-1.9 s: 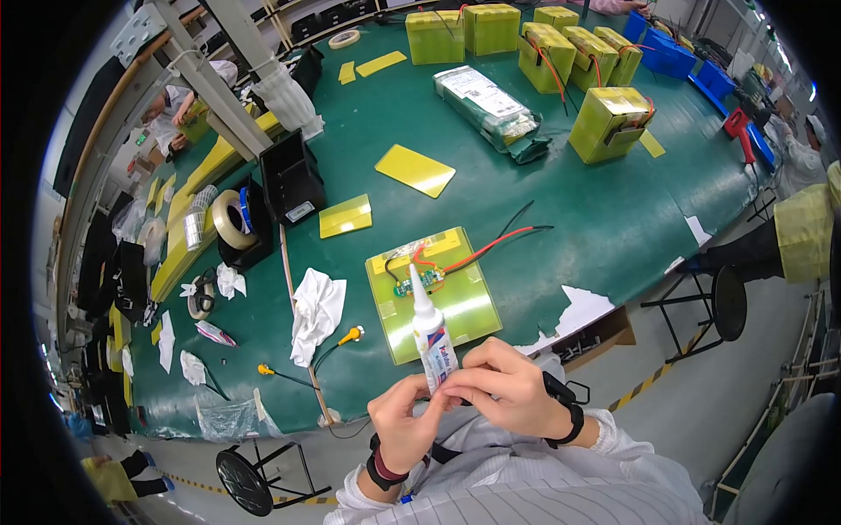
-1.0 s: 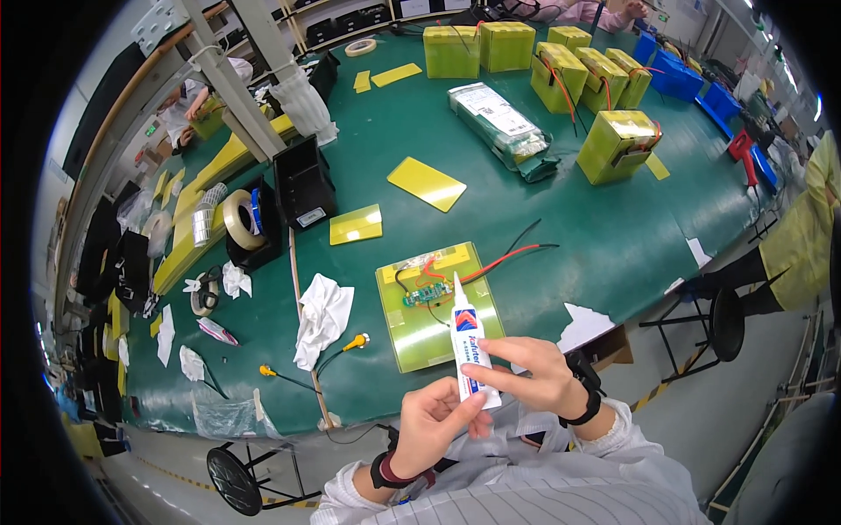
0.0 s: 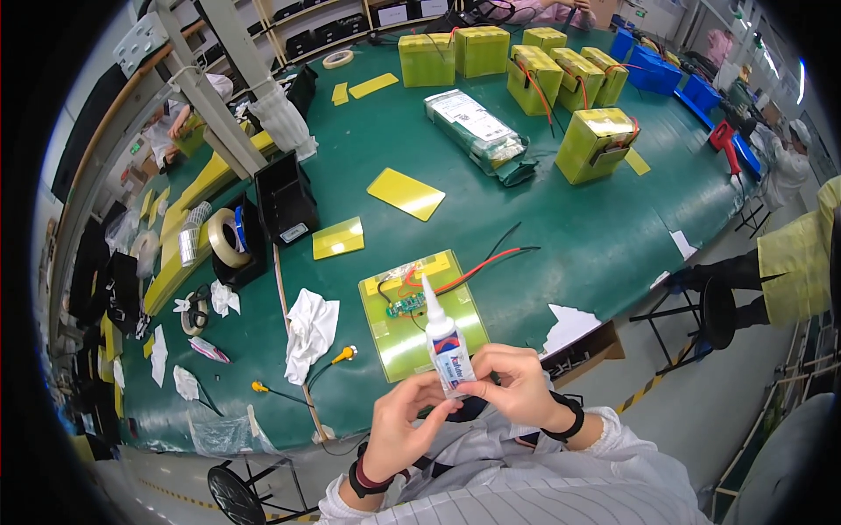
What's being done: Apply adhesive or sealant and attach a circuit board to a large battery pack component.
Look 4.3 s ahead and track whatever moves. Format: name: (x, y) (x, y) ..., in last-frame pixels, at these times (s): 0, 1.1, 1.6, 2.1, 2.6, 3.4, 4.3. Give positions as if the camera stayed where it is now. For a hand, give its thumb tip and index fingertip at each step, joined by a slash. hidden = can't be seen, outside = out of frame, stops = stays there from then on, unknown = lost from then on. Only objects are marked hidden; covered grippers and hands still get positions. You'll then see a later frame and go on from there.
white adhesive tube with nozzle: (447, 348) (456, 362) (482, 358) (501, 307) (488, 299) (459, 314) (437, 332)
left hand: (451, 392)/(450, 389) (460, 405)/(450, 396) (499, 409)/(497, 400) (403, 346)/(405, 331) (419, 337)/(416, 324) (408, 341)/(413, 324) (424, 336)/(424, 320)
right hand: (456, 390)/(471, 384) (460, 391)/(463, 383) (485, 398)/(464, 381) (492, 318)/(495, 293) (476, 308)/(477, 287) (452, 322)/(451, 303) (431, 340)/(428, 308)

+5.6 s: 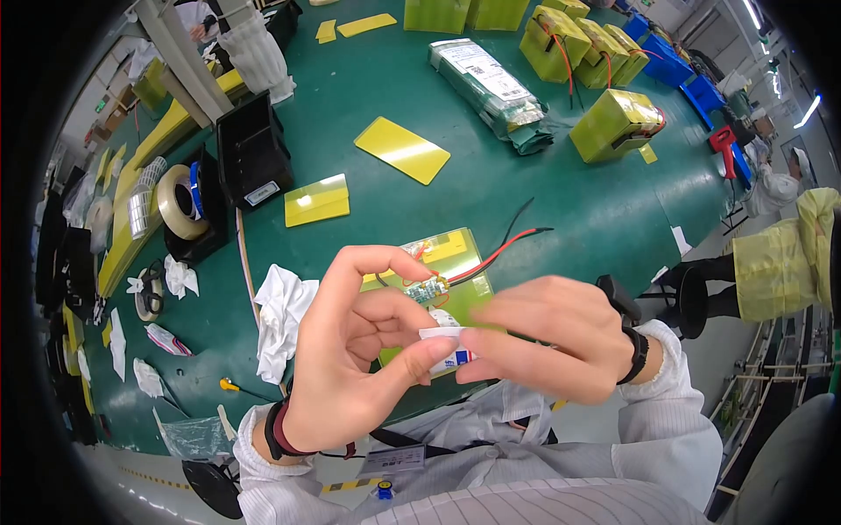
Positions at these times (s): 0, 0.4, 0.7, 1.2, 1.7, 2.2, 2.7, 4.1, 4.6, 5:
white adhesive tube with nozzle: (447, 344) (452, 330) (458, 332) (460, 333) (468, 337) (458, 335) (464, 321) (470, 335) (466, 366) (464, 348)
left hand: (447, 342)/(418, 265) (443, 355)/(433, 318) (445, 361)/(442, 337) (435, 358)/(430, 355) (443, 363)/(438, 358) (448, 360)/(444, 350) (450, 350)/(452, 325) (455, 367)/(455, 352) (438, 429)/(458, 412) (447, 398)/(460, 371)
right hand: (472, 371)/(481, 336) (480, 351)/(490, 321) (477, 356)/(493, 324) (462, 337)/(433, 311) (455, 361)/(443, 310) (464, 345)/(466, 328) (471, 333)/(466, 304) (459, 330)/(439, 309) (472, 353)/(451, 332) (477, 335)/(445, 316)

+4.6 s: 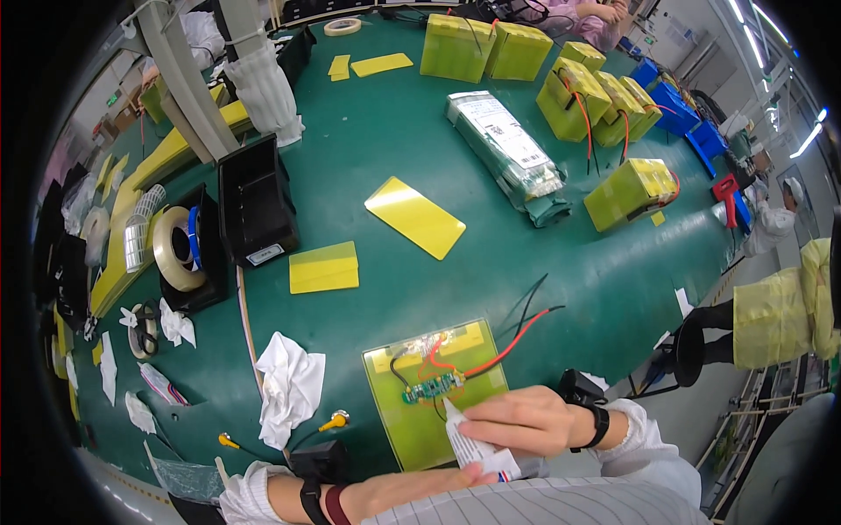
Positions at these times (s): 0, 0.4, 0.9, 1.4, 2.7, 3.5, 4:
white adhesive tube with nozzle: (476, 446) (477, 436) (500, 409) (484, 434) (487, 438) (488, 438) (497, 397)
left hand: (445, 499)/(465, 485) (458, 478)/(475, 461) (468, 435)/(482, 415) (480, 477)/(500, 465) (485, 482)/(523, 468) (478, 480)/(519, 469) (474, 438)/(489, 402)
right hand: (482, 437)/(465, 421) (488, 420)/(461, 407) (474, 415)/(465, 390) (480, 427)/(470, 407) (486, 437)/(471, 415) (485, 438)/(472, 414) (482, 399)/(472, 387)

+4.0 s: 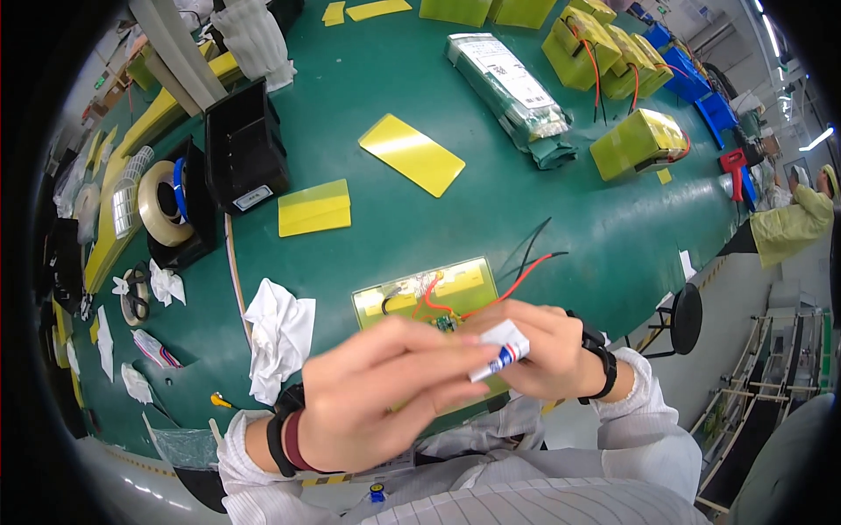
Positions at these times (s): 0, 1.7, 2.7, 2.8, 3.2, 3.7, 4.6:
white adhesive tube with nozzle: (497, 346) (490, 364) (499, 368) (500, 370) (500, 376) (510, 369) (512, 382)
left hand: (473, 392)/(489, 351) (450, 391)/(484, 376) (458, 392)/(486, 372) (460, 394)/(488, 374) (454, 398)/(482, 380) (469, 389)/(495, 366) (433, 337)/(464, 321)
right hand: (481, 350)/(470, 336) (456, 372)/(461, 335) (467, 378)/(453, 339) (465, 380)/(454, 340) (461, 375)/(457, 345) (468, 370)/(455, 340) (477, 380)/(459, 349)

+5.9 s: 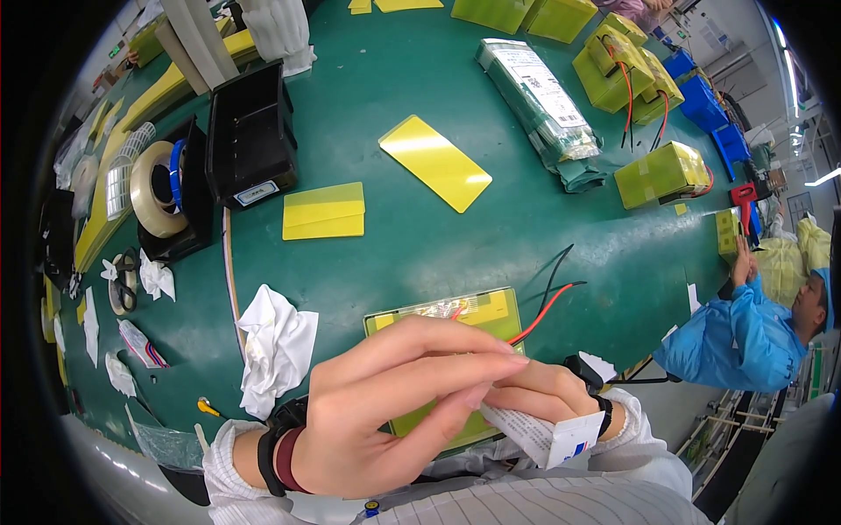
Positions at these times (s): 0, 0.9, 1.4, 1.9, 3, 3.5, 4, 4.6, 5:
white adhesive tube with nozzle: (534, 432) (543, 428) (573, 397) (312, 412) (177, 348) stops
left hand: (467, 385)/(507, 363) (467, 389)/(508, 367) (460, 394)/(476, 372) (328, 413)/(299, 346) (313, 375)/(309, 354) (386, 380)/(388, 373) (431, 401)/(446, 385) (414, 404)/(430, 392) (420, 398)/(436, 383)
right hand: (485, 418)/(473, 389) (498, 421)/(488, 392) (530, 394)/(552, 381) (519, 409)/(532, 413) (472, 397)/(482, 384) (467, 386)/(479, 382) (470, 390)/(477, 383) (454, 406)/(460, 394) (456, 401)/(462, 391)

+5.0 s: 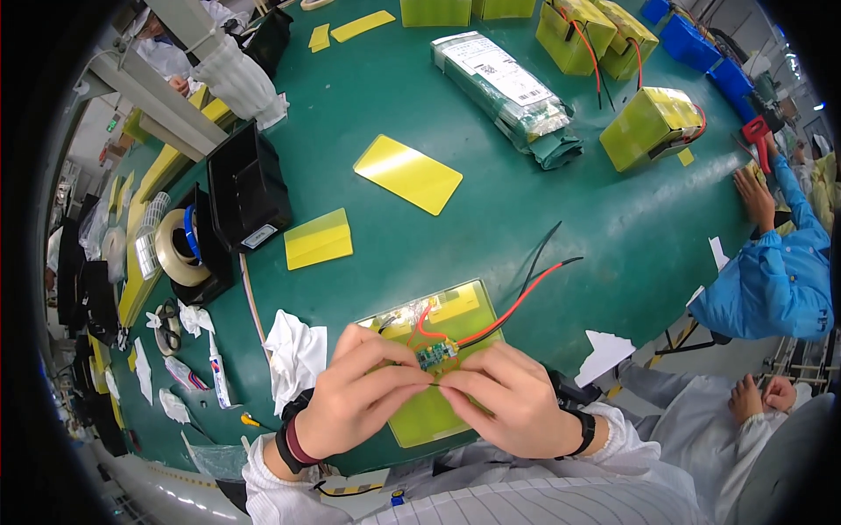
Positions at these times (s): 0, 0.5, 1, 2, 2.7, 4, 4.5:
right hand: (450, 392)/(450, 381) (450, 378)/(452, 363) (509, 350)/(514, 333) (493, 363)/(494, 345) (494, 367)/(494, 350) (467, 389)/(450, 365) (475, 369)/(466, 353)

